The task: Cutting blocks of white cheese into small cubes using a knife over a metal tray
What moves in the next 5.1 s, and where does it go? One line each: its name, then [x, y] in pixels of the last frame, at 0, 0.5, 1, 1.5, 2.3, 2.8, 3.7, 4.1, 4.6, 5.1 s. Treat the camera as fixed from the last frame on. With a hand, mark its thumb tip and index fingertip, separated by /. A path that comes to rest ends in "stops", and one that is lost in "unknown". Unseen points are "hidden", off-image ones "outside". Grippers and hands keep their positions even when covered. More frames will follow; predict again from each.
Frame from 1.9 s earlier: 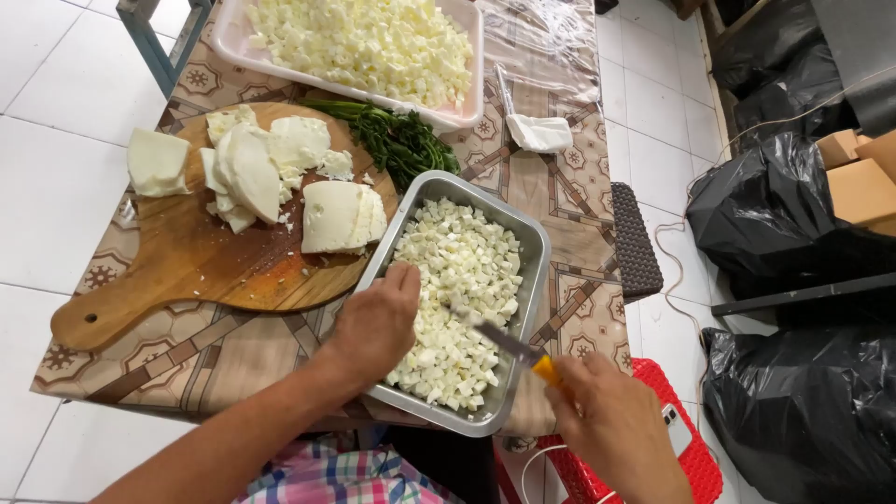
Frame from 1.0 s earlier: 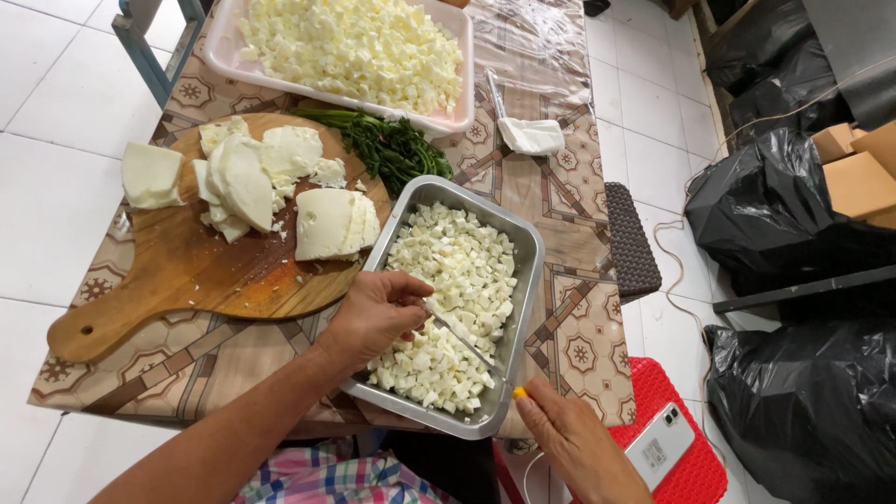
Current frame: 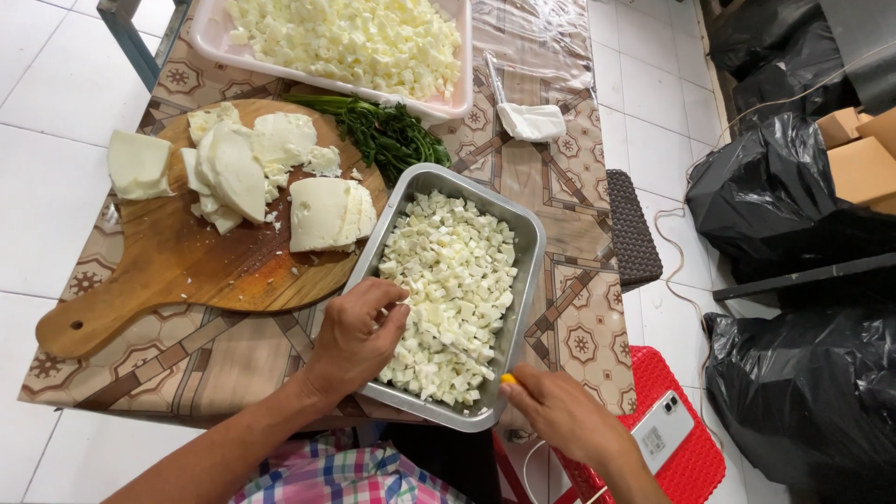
yellow-handled knife: [479, 354] [499, 303] [528, 267] [498, 334] [489, 349] [485, 349] [497, 339] [499, 326] [505, 336] [497, 358]
left hand: [402, 307]/[409, 296] [465, 327]/[472, 325] [497, 312]/[497, 311] [458, 297]/[460, 301] [452, 301]/[455, 292] [450, 293]/[445, 258] [370, 277]/[379, 264] [361, 286]/[375, 277] [376, 310]/[377, 319] [463, 384]/[516, 351]
right hand: [502, 385]/[519, 407] [524, 324]/[533, 350] [551, 287]/[558, 317] [514, 370]/[522, 412] [504, 391]/[511, 425] [499, 387]/[496, 427] [519, 367]/[538, 403] [520, 370]/[539, 403] [516, 381]/[529, 404] [502, 397]/[522, 423]

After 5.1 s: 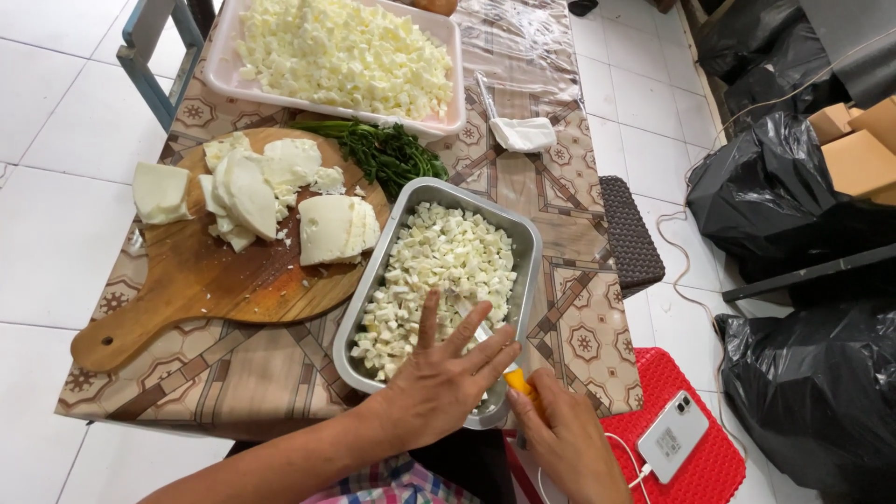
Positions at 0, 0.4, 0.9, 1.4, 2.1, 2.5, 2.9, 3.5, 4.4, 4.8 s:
yellow-handled knife: [500, 354] [536, 356] [504, 347] [495, 351] [494, 337] [497, 300] [524, 279] [476, 323] stops
white cheese slice: [325, 230] [325, 230] [339, 214] [339, 220] [344, 228] [446, 289] [464, 305] [442, 294] stops
left hand: [468, 380]/[517, 345] [434, 318]/[430, 312] [366, 234]/[340, 207] [317, 232]/[324, 227] [316, 206]/[350, 176] [415, 260]/[469, 234] [446, 269]/[504, 255] [389, 221]/[492, 234] [411, 238]/[499, 249] [413, 233]/[495, 244]
right hand: [507, 391]/[527, 416] [566, 409]/[568, 424] [530, 396]/[543, 410] [521, 399]/[532, 411] [502, 395]/[504, 393] [486, 356]/[482, 326] [484, 328]/[494, 332] [479, 381]/[483, 387] [473, 372]/[483, 347] [479, 376]/[486, 390]

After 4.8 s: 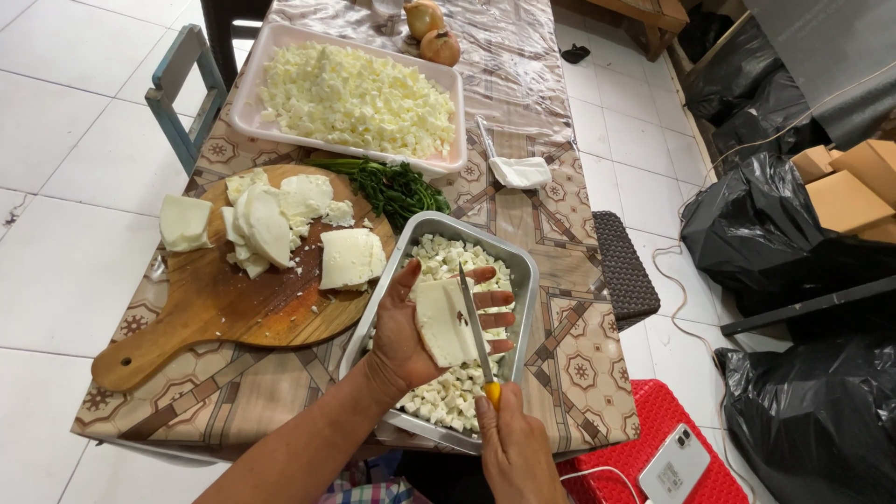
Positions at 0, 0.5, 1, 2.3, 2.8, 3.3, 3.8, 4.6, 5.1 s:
yellow-handled knife: [480, 344] [477, 341] [469, 342] [469, 342] [465, 349] [461, 348] [455, 351] [502, 332] [477, 300]
white cheese slice: [448, 322] [453, 323] [451, 326] [455, 321] [455, 325] [464, 325] [463, 326] [458, 331] [468, 339]
left hand: [419, 263]/[495, 274] [422, 261]/[499, 277] [423, 260]/[499, 283] [426, 252]/[499, 280] [461, 280]/[494, 277] [424, 255]/[507, 285] [464, 292]/[498, 289] [419, 259]/[498, 287] [446, 275]/[513, 304]
right hand: [480, 400]/[486, 415] [476, 392]/[482, 410] [466, 391]/[465, 401] [467, 393]/[468, 416] [460, 393]/[466, 416] [457, 395]/[464, 418] [443, 394]/[444, 407] [484, 378]/[483, 397] [442, 358]/[482, 347]

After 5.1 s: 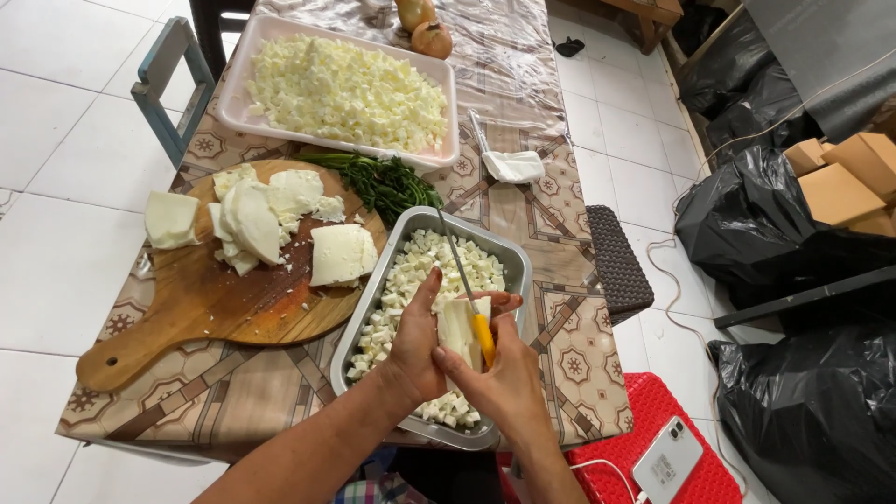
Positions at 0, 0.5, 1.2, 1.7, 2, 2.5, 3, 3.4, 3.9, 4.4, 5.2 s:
yellow-handled knife: [469, 294] [482, 318] [489, 330] [495, 298] [489, 289] [510, 336] [508, 347] [507, 341] [501, 350] [498, 346] [490, 346]
white cheese slice: [461, 333] [443, 356] [446, 345] [455, 359] [458, 364] [441, 369] [441, 370] [444, 367] [446, 372] [440, 363] [437, 355]
left hand: [438, 269]/[506, 298] [439, 286]/[499, 311] [427, 277]/[501, 288] [442, 288]/[505, 299] [450, 292]/[508, 315] [448, 295]/[507, 317] [453, 298]/[509, 316] [446, 294]/[500, 308] [456, 301]/[504, 315] [443, 292]/[495, 306] [437, 286]/[490, 298]
right hand: [434, 353]/[474, 342] [478, 375]/[487, 351] [480, 383]/[476, 381] [482, 355]/[482, 357] [473, 346]/[471, 323] [542, 363]/[542, 346] [539, 368]/[558, 373] [529, 364]/[551, 373] [522, 370]/[545, 375] [519, 366]/[543, 376] [509, 367]/[529, 375]

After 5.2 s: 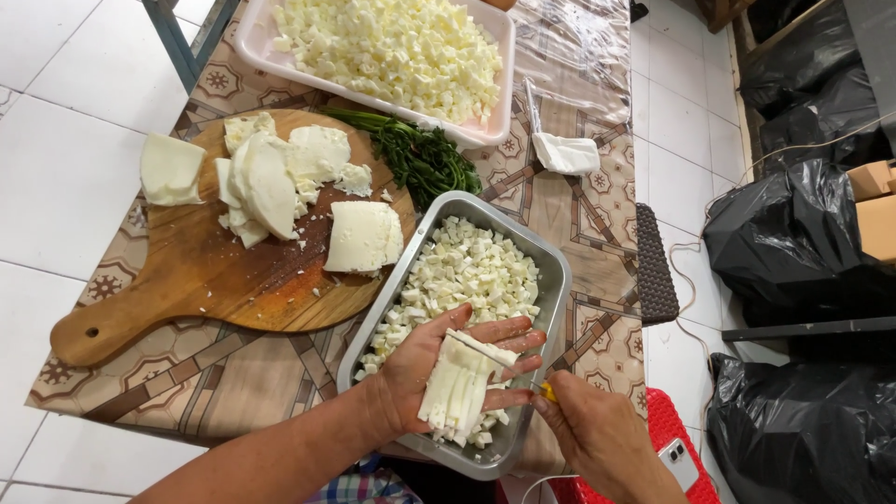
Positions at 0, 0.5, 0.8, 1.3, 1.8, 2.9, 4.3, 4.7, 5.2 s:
yellow-handled knife: [518, 372] [513, 358] [510, 371] [507, 354] [499, 364] [504, 339] [515, 381] [508, 368] [506, 378]
white cheese slice: [461, 382] [454, 382] [455, 380] [453, 376] [456, 369] [456, 366] [460, 366] [461, 363] [460, 350]
left hand: [472, 302]/[531, 324] [467, 300]/[527, 318] [465, 298]/[526, 313] [462, 293]/[520, 305] [463, 290]/[522, 299] [456, 279]/[515, 282] [463, 278]/[526, 290] [462, 278]/[522, 284] [461, 276]/[522, 279]
right hand: [538, 402]/[558, 414] [535, 389]/[549, 408] [530, 400]/[556, 416] [527, 386]/[544, 400] [518, 389]/[542, 400] [512, 381]/[499, 378] [542, 413]/[559, 415] [518, 394]/[503, 375] [529, 411]/[553, 422]

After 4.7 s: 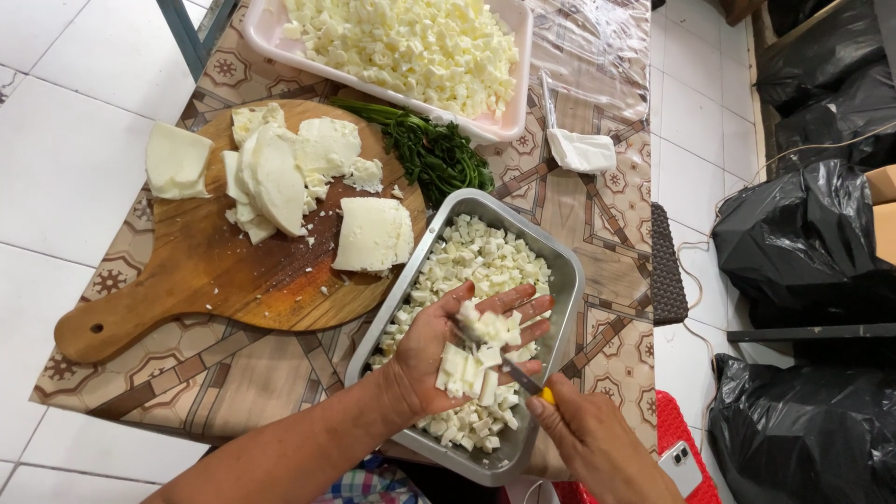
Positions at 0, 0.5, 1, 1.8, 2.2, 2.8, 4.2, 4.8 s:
yellow-handled knife: [518, 372] [515, 383] [519, 352] [511, 366] [509, 357] [510, 357] [545, 368] [535, 404]
white cheese slice: [470, 367] [470, 354] [478, 329] [481, 318] [488, 317] [487, 318] hidden hidden
left hand: [474, 280]/[535, 287] [473, 277]/[535, 282] [477, 275]/[536, 275] [468, 270]/[527, 274] [472, 276]/[531, 277] [468, 273]/[529, 270] [460, 378]/[467, 386] [490, 367]/[493, 358]
right hand: [528, 401]/[512, 379] [539, 417]/[563, 430] [535, 390]/[538, 401] [530, 401]/[553, 419] [518, 392]/[533, 418] [526, 392]/[547, 407] [552, 410]/[560, 443] [542, 446]/[545, 478]

